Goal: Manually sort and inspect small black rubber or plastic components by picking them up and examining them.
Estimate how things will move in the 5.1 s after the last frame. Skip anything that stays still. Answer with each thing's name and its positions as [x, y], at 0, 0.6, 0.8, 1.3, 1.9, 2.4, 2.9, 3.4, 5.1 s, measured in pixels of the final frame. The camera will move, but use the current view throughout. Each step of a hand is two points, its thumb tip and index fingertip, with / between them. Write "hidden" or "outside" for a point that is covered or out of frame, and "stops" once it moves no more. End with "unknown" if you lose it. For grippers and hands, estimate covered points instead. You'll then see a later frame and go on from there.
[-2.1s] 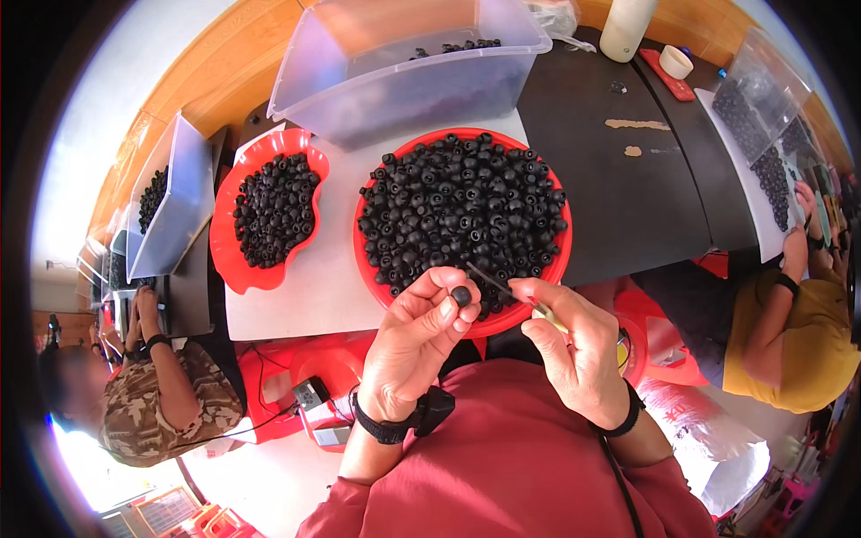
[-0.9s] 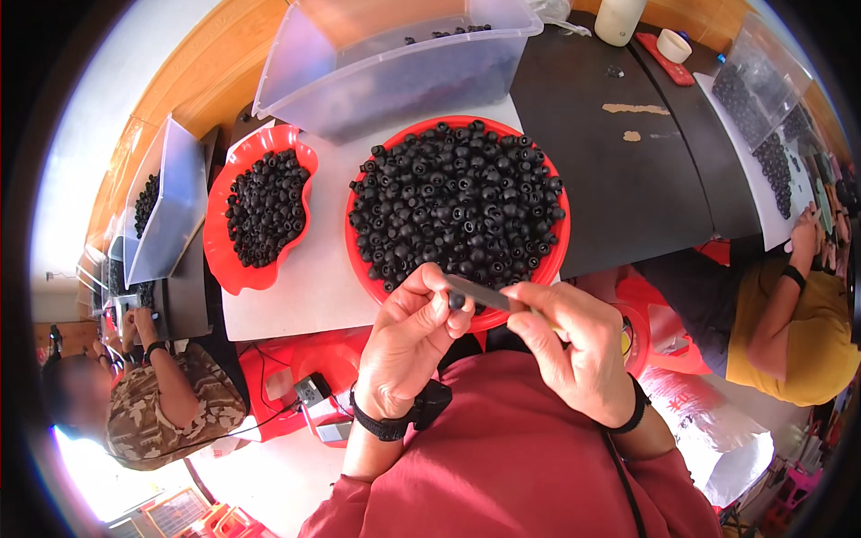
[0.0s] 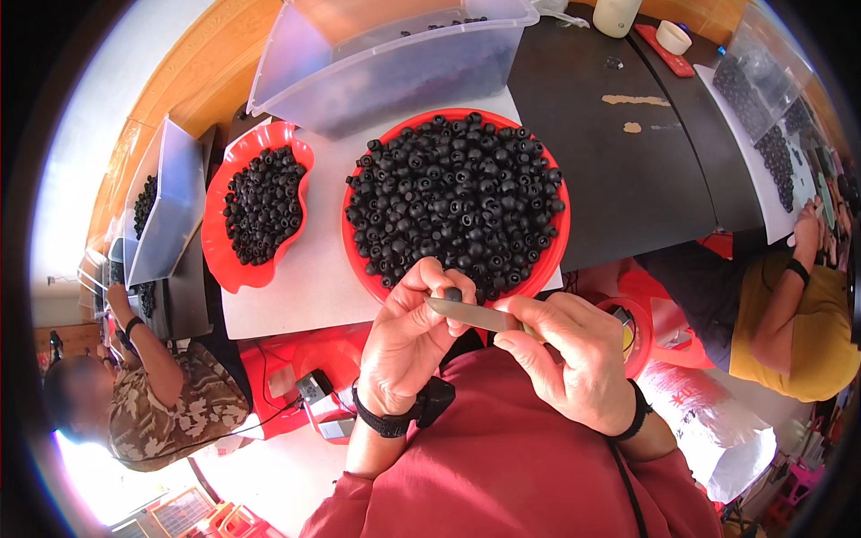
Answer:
small knife with pale yellow-green handle: [514, 324] [520, 314] [517, 325] [519, 285] [495, 327] [491, 333] [618, 234] [627, 170] [606, 152]
left hand: [438, 299]/[439, 289] [434, 298]/[439, 287] [437, 300]/[440, 288] [445, 301]/[447, 293] [446, 292]/[445, 286] [443, 278]/[447, 278] [231, 236]/[220, 218] [322, 268]/[333, 257] [489, 418]/[487, 415]
right hand: [495, 337]/[510, 309] [502, 327]/[517, 298] [495, 339]/[512, 309] [520, 296]/[531, 288] [492, 340]/[508, 340] [487, 344]/[501, 340] [626, 222]/[609, 239] [621, 171]/[638, 180] [592, 153]/[606, 156]

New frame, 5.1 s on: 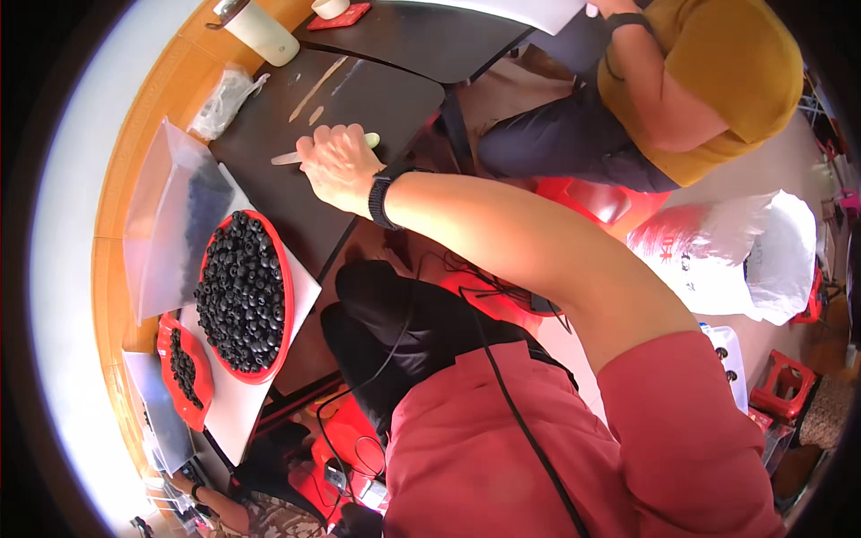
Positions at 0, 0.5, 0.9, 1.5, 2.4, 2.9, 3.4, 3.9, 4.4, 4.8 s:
left hand: [355, 428]/[348, 427] [370, 349]/[357, 335] [363, 328]/[339, 309] [388, 324]/[369, 302] [400, 324]/[395, 309] [409, 310]/[410, 296] [407, 286]/[408, 275] [427, 290]/[408, 269] [387, 301]/[368, 289] [397, 335]/[368, 298]
right hand: [306, 166]/[320, 155] [291, 189]/[288, 178] [379, 316]/[359, 287] [364, 314]/[352, 288] [389, 294]/[392, 277] [401, 260]/[396, 256] [425, 296]/[415, 287] [411, 271]/[400, 262] [438, 239]/[428, 239] [518, 243]/[510, 231]

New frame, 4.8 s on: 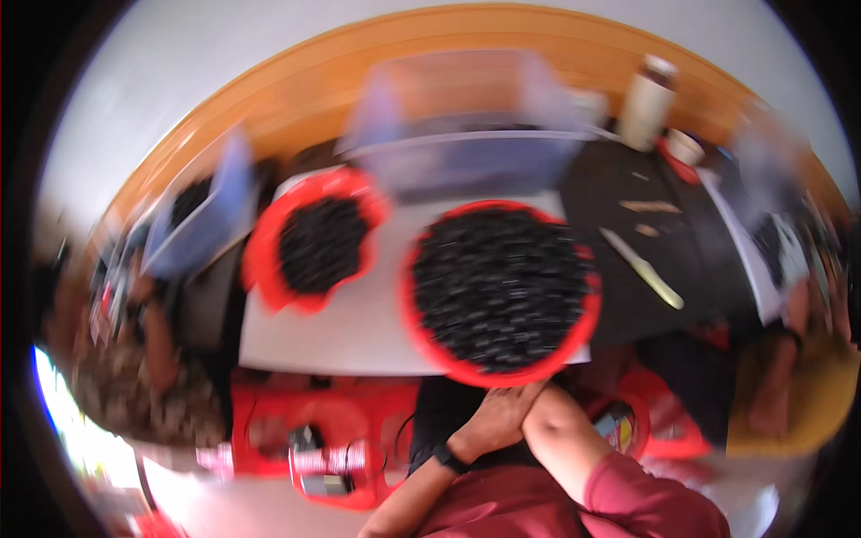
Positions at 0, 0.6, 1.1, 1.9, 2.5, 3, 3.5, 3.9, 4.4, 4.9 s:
small knife with pale yellow-green handle: [642, 266] [642, 266] [642, 266] [642, 266] [642, 266] [642, 266] [642, 266] [660, 246] [662, 256] [661, 260]
left hand: [533, 414]/[547, 373] [570, 498]/[627, 454] [615, 453]/[619, 435] [617, 484]/[613, 477] [646, 494]/[632, 493] [650, 495]/[641, 484] [438, 288]/[433, 267] [446, 215]/[435, 204] [438, 210]/[437, 205] [457, 291]/[473, 271]
right hand: [596, 407]/[596, 393] [595, 445]/[601, 434] [585, 427]/[591, 417] [552, 399]/[557, 385] [475, 397]/[475, 381] [472, 393]/[471, 375] [652, 331]/[652, 320] [651, 284]/[658, 254] [665, 273]/[660, 250] [662, 273]/[664, 264]

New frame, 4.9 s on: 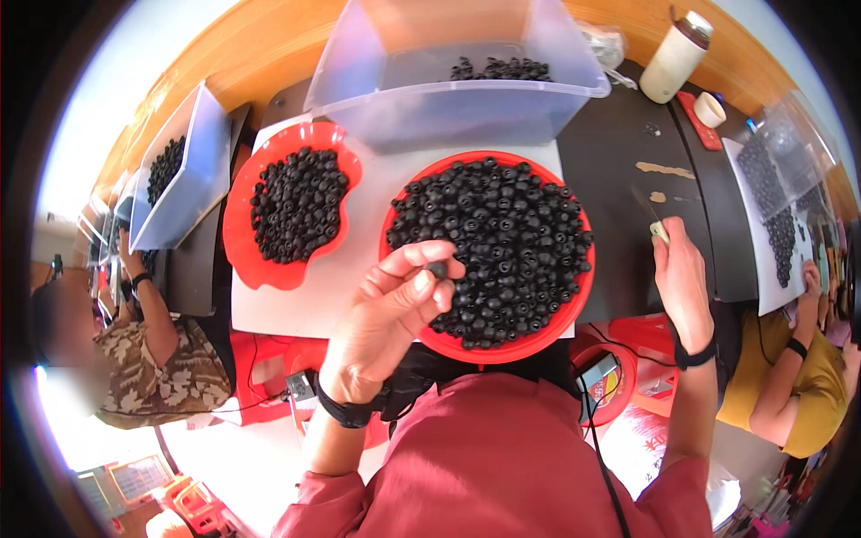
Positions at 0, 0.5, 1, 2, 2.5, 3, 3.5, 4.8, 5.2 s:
small knife with pale yellow-green handle: [658, 230] [540, 294] [515, 318] [525, 304] [514, 318] [510, 320] [516, 323] [556, 289] [520, 321]
small black rubber cap: [437, 270] [445, 282] [446, 277] [451, 286] [462, 279] [460, 286] [437, 288] [432, 299] [448, 290]
left hand: [419, 275]/[440, 246] [425, 276]/[451, 262] [425, 280]/[447, 256] [430, 282]/[442, 268] [437, 286]/[457, 261] [439, 294]/[449, 278] [423, 284]/[428, 273] [421, 301]/[426, 288] [436, 288]/[441, 282]
right hand: [658, 240]/[661, 231] [537, 305]/[532, 274] [502, 333]/[503, 293] [511, 322]/[517, 281] [506, 335]/[508, 289] [503, 334]/[504, 293] [503, 335]/[510, 293] [543, 298]/[550, 268] [512, 328]/[515, 320]

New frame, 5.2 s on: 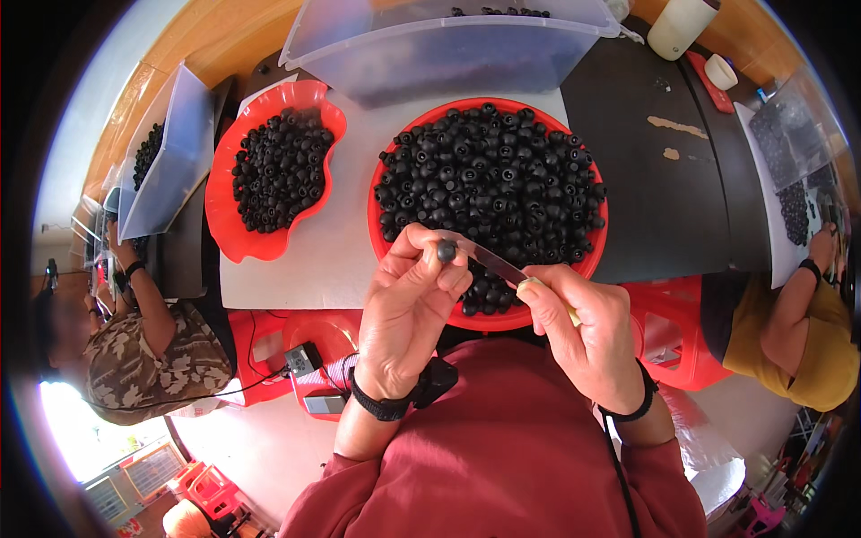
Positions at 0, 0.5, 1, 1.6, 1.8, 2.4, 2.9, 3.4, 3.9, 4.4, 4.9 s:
small knife with pale yellow-green handle: [530, 284] [501, 309] [526, 285] [523, 304] [570, 284] [574, 286] [560, 287] [547, 296] [535, 274] [550, 289] [519, 307]
small black rubber cap: [447, 250] [456, 250] [455, 254] [437, 237] [260, 173] hidden hidden hidden hidden hidden hidden
small black rubber cap: hidden hidden hidden hidden hidden hidden hidden [472, 274] [502, 279] [473, 261] [470, 263]
left hand: [434, 247]/[439, 241] [439, 248]/[443, 239] [440, 250]/[442, 240] [417, 236]/[422, 229] [252, 191]/[251, 179] [456, 297]/[453, 279] [457, 298]/[457, 284] [458, 275]/[459, 262] [490, 289]/[497, 236] [453, 267]/[468, 243] [444, 276]/[462, 247]
right hand: [521, 293]/[524, 284] [504, 311]/[499, 322] [519, 294]/[522, 289] [519, 311]/[523, 294] [562, 288]/[559, 278] [569, 287]/[565, 280] [555, 291]/[554, 282] [542, 300]/[541, 295] [517, 288]/[529, 263] [531, 302]/[539, 264] [504, 323]/[518, 279]

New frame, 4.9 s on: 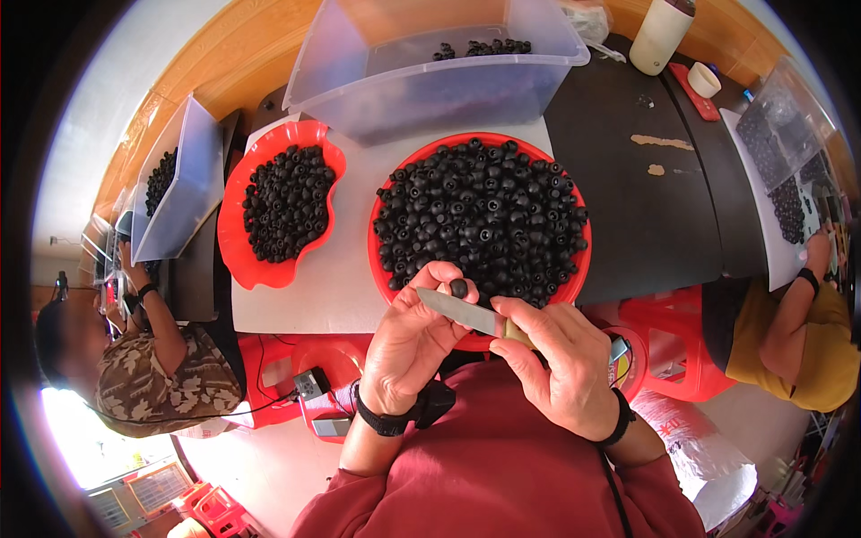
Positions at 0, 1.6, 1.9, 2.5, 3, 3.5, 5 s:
small knife with pale yellow-green handle: [506, 327] [510, 315] [520, 313] [513, 332] [503, 340] [509, 332] [555, 321]
small black rubber cap: [459, 288] [445, 301] [435, 293] [448, 302] [451, 303] [454, 304] hidden
left hand: [435, 301]/[452, 274] [431, 300]/[432, 286] [420, 293]/[424, 284] [435, 301]/[432, 284] [444, 302]/[446, 290] [438, 299]/[438, 290] [403, 270]/[395, 257]
right hand: [493, 343]/[504, 301] [499, 329]/[507, 290] [516, 320]/[518, 306] [509, 335]/[503, 334] [502, 340]/[488, 357] [511, 329]/[500, 345] [563, 311]/[540, 333]

